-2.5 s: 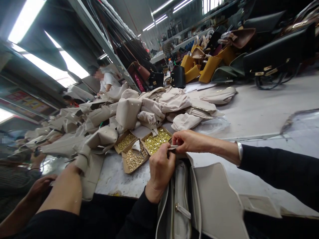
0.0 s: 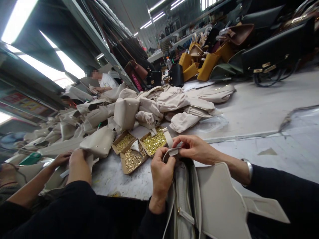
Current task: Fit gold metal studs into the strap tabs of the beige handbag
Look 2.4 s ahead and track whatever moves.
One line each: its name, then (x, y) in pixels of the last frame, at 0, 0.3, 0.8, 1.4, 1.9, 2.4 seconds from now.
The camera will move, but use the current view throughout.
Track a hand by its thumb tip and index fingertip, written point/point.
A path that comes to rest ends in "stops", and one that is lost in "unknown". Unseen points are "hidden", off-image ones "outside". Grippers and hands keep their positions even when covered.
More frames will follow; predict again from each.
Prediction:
beige handbag with strap: (194, 199) (195, 200) (197, 205) outside outside outside
left hand: (172, 156)/(171, 153) (173, 157)/(173, 150) (171, 161)/(171, 156) (187, 193)/(186, 193) (202, 215)/(206, 222) (201, 205)/(201, 212)
right hand: (181, 154)/(175, 150) (182, 155)/(174, 149) (185, 159)/(170, 167) (187, 179)/(185, 174) (205, 213)/(205, 208) (190, 197)/(212, 196)

